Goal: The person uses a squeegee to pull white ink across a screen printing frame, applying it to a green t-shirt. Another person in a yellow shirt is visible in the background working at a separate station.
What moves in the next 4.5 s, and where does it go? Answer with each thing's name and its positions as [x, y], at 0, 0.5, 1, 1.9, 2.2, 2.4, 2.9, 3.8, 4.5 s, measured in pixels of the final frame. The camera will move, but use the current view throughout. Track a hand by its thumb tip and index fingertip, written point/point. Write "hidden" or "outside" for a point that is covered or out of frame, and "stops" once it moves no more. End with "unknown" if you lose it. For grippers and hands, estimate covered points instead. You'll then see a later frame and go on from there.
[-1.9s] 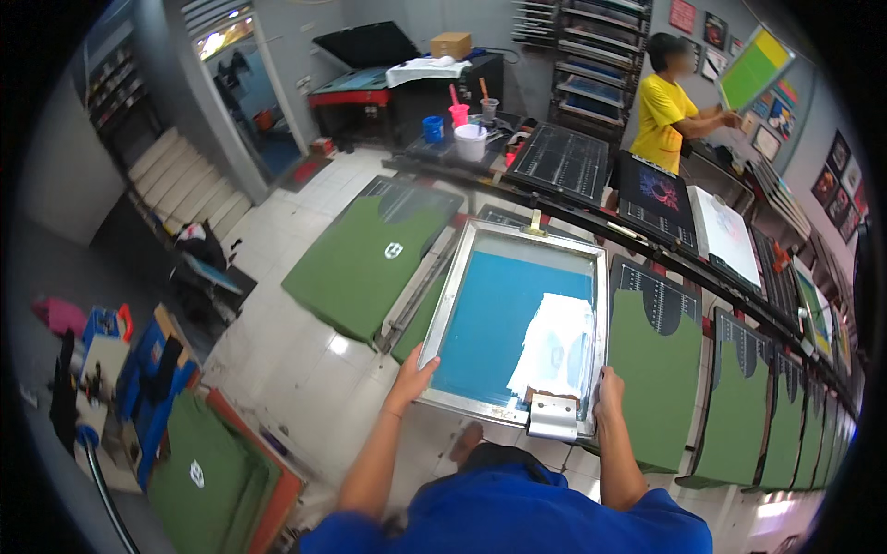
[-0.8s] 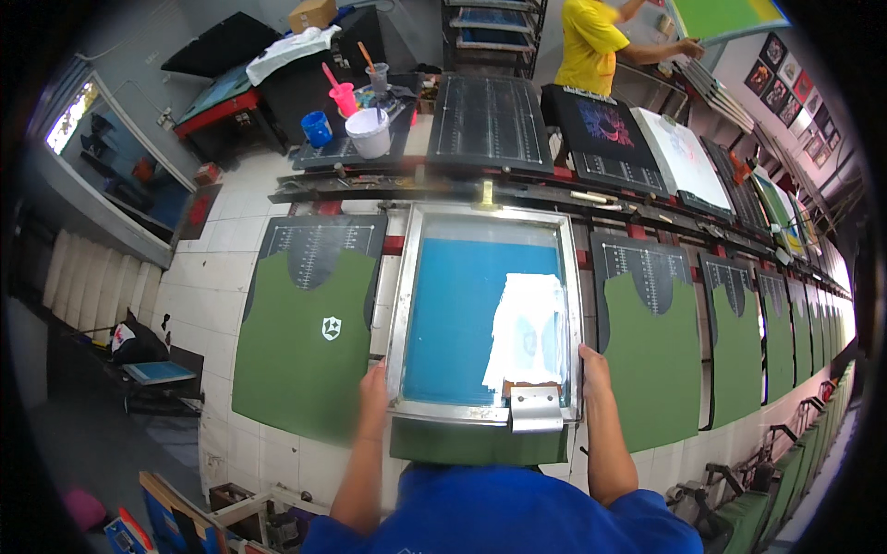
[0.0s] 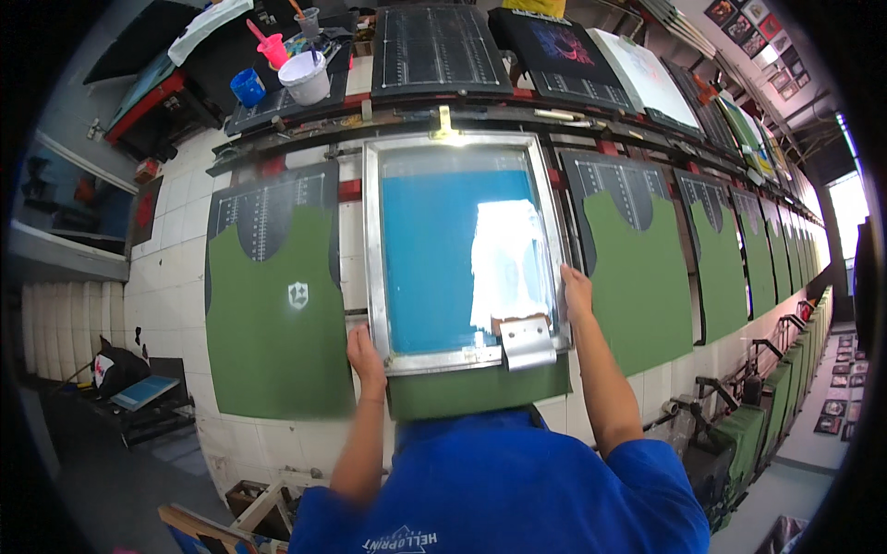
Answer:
aluminium screen printing frame with blue mesh: [463, 249] [460, 252] [460, 250] [462, 251] [462, 251] [462, 251] [462, 251] [447, 249] [508, 249]
metal-handled squeegee: [525, 341] [516, 334] [509, 225] [512, 252] [519, 296] [517, 336] [513, 235] [500, 327] [563, 335]
left hand: [362, 328]/[367, 324] [504, 370]/[507, 374] [505, 349]/[513, 361] [499, 266]/[506, 253] [508, 307]/[516, 293] [508, 357]/[515, 340] [503, 247]/[512, 232] [368, 315]/[351, 318] [411, 335]/[405, 338]
right hand: [563, 265]/[559, 270] [527, 358]/[523, 340] [524, 234]/[518, 223] [522, 256]/[516, 252] [530, 300]/[522, 290] [528, 347]/[522, 335] [524, 242]/[519, 235] [544, 303]/[537, 302] [603, 296]/[592, 311]

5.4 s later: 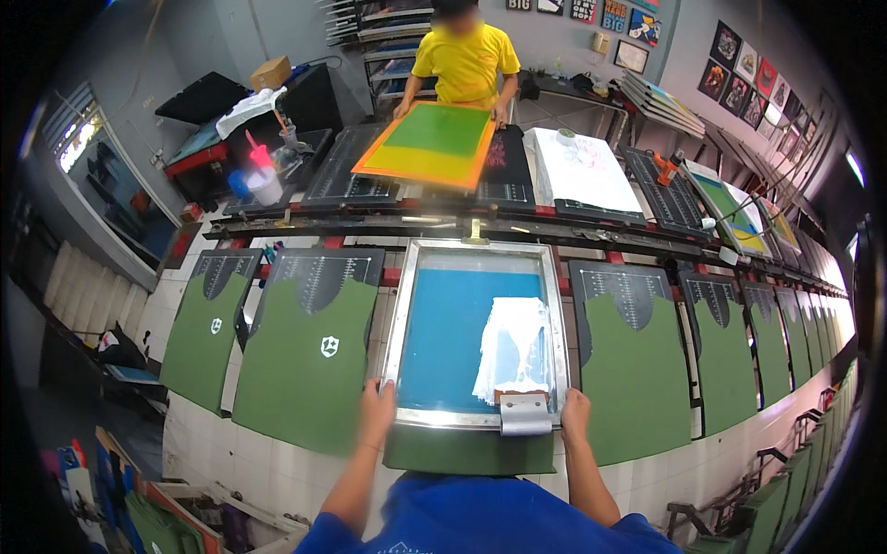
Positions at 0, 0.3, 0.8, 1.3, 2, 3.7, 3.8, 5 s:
metal-handled squeegee: [524, 411] [523, 415] [520, 419] [514, 414] [520, 327] [518, 361] [520, 372] [525, 410]
left hand: [386, 382]/[381, 379] [380, 383]/[384, 384] [384, 390]/[388, 391] [492, 445]/[496, 452] [505, 428]/[512, 441] [514, 364]/[518, 351] [512, 381]/[518, 366] [388, 374]/[388, 382]
right hand: [568, 391]/[560, 396] [568, 389]/[560, 389] [566, 392]/[558, 393] [520, 440]/[522, 417] [530, 337]/[527, 329] [530, 352]/[525, 345] [530, 377]/[522, 367] [569, 386]/[560, 392]

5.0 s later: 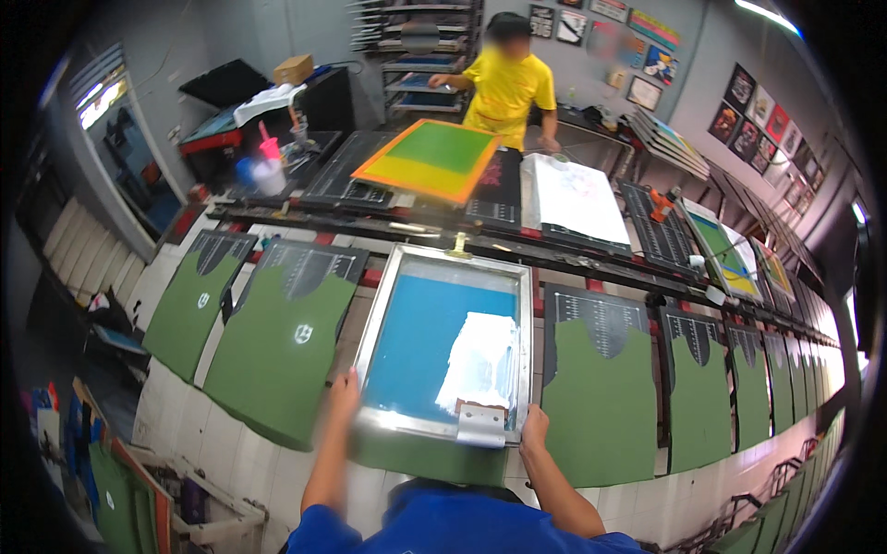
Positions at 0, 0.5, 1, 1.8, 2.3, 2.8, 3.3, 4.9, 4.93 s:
aluminium screen printing frame with blue mesh: [449, 341] [591, 365] [593, 363] [582, 363] [574, 360] [583, 360] [582, 362] [599, 359] [601, 359]
metal-handled squeegee: [481, 422] [626, 442] [643, 427] [626, 430] [628, 427] [643, 426] stops
left hand: [353, 369]/[353, 378] [508, 409]/[501, 414] [519, 408]/[508, 410] [500, 413]/[502, 418] [487, 409]/[485, 413] [441, 540]/[434, 545] [451, 553]/outside [468, 499]/[454, 507] [467, 500]/[453, 509]
right hand: [530, 406]/[521, 411] [648, 429]/[642, 437] [649, 412]/[642, 416] [635, 415]/[631, 414] [629, 410]/[625, 409] [639, 413]/[632, 413] [640, 408]/[631, 410] [650, 415]/[642, 411] [652, 416]/[643, 412]

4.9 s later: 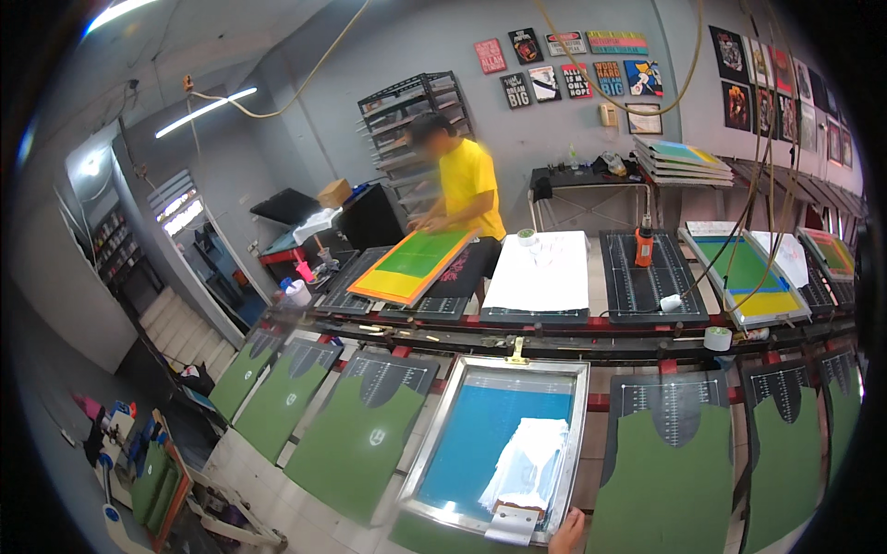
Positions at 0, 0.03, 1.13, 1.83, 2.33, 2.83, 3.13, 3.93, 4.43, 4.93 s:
metal-handled squeegee: [513, 522] [513, 522] [513, 522] [513, 522] [513, 522] [513, 522] [513, 522] [512, 521] [516, 509] [537, 440]
left hand: [367, 542]/[361, 547] [366, 543]/[361, 548] [361, 516]/[358, 519] [408, 508]/[402, 504] [406, 509]/[404, 508] [405, 510]/[403, 509] [407, 511]/[405, 511] [477, 546]/[481, 552] [516, 533]/[522, 545] [513, 534]/[519, 547]
right hand: [573, 515]/[575, 508] [574, 515]/[575, 510] [580, 506]/[575, 505] [605, 506]/[609, 505] [607, 508]/[613, 507] [602, 510]/[610, 509] [600, 509]/[602, 506] [535, 528]/[552, 512] [536, 521]/[534, 506] [553, 451]/[552, 442]

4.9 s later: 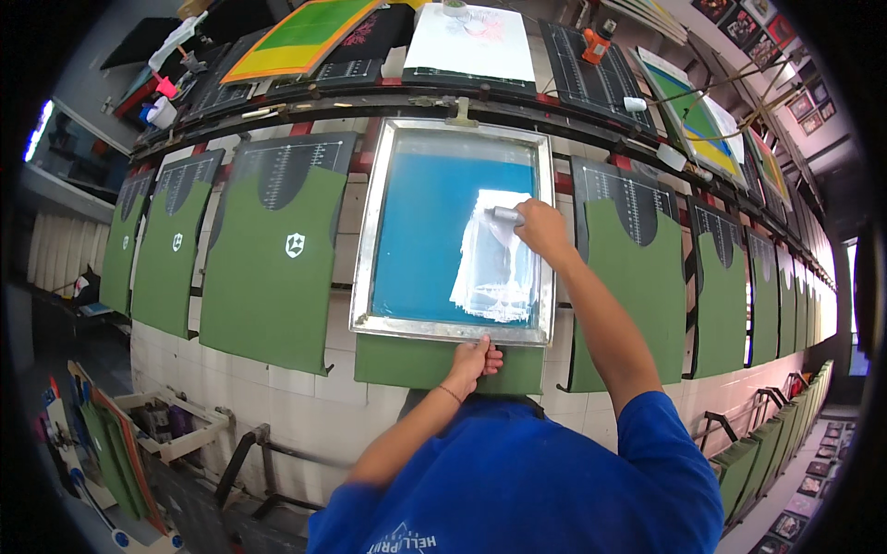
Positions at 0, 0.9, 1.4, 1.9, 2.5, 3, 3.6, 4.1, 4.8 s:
metal-handled squeegee: [507, 216] [508, 232] [500, 317] [511, 249] [501, 323] stops
left hand: [486, 333]/[494, 349] [496, 248]/[502, 236] [485, 333]/[498, 313] [502, 258]/[507, 246] [410, 339]/[401, 322] [368, 340]/[354, 329] [366, 345]/[360, 335] [365, 346]/[360, 336] [350, 318]/[345, 309]
right hand: [522, 230]/[520, 219] [516, 246]/[511, 239] [510, 327]/[504, 313] [521, 257]/[515, 246] [516, 351]/[514, 324] [559, 349]/[568, 340] [554, 360]/[553, 354] [553, 360]/[548, 356] [558, 331]/[549, 330]

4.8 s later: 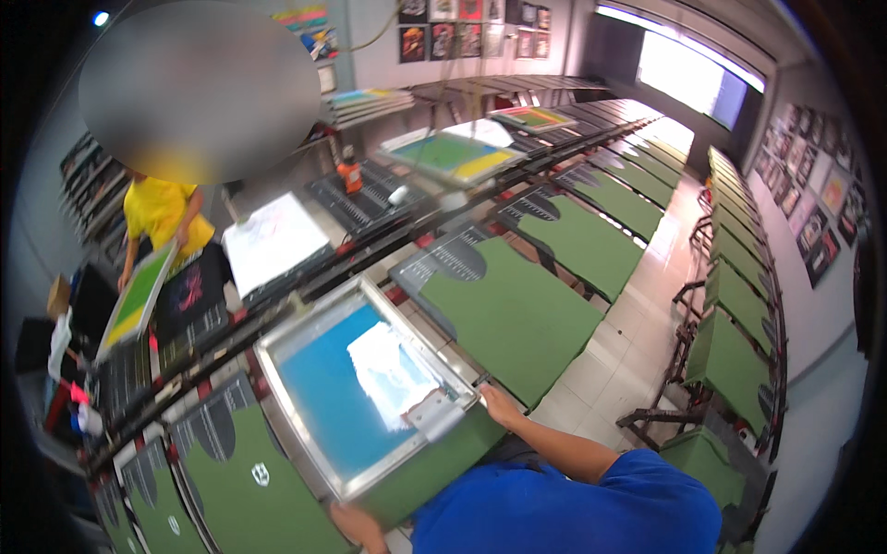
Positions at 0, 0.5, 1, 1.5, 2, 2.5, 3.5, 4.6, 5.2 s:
aluminium screen printing frame with blue mesh: [366, 384] [359, 383] [375, 379] [483, 303] [476, 294] stops
metal-handled squeegee: [432, 414] [423, 414] [455, 403] [568, 311] [555, 299] [553, 306] [555, 304] [552, 296] [531, 273]
left hand: [342, 502]/[335, 500] [321, 476]/[317, 473] [324, 477]/[334, 482] [462, 394]/[463, 404] [459, 368]/[460, 381] [445, 395]/[452, 393] [554, 345]/[560, 349] [560, 334]/[552, 342] [526, 292]/[523, 280]
right hand: [483, 387]/[481, 392] [452, 381]/[453, 389] [474, 361]/[474, 376] [568, 293]/[566, 305] [556, 281]/[554, 293] [556, 288]/[551, 292] [569, 318]/[555, 307] [561, 312]/[549, 305] [528, 286]/[522, 284]

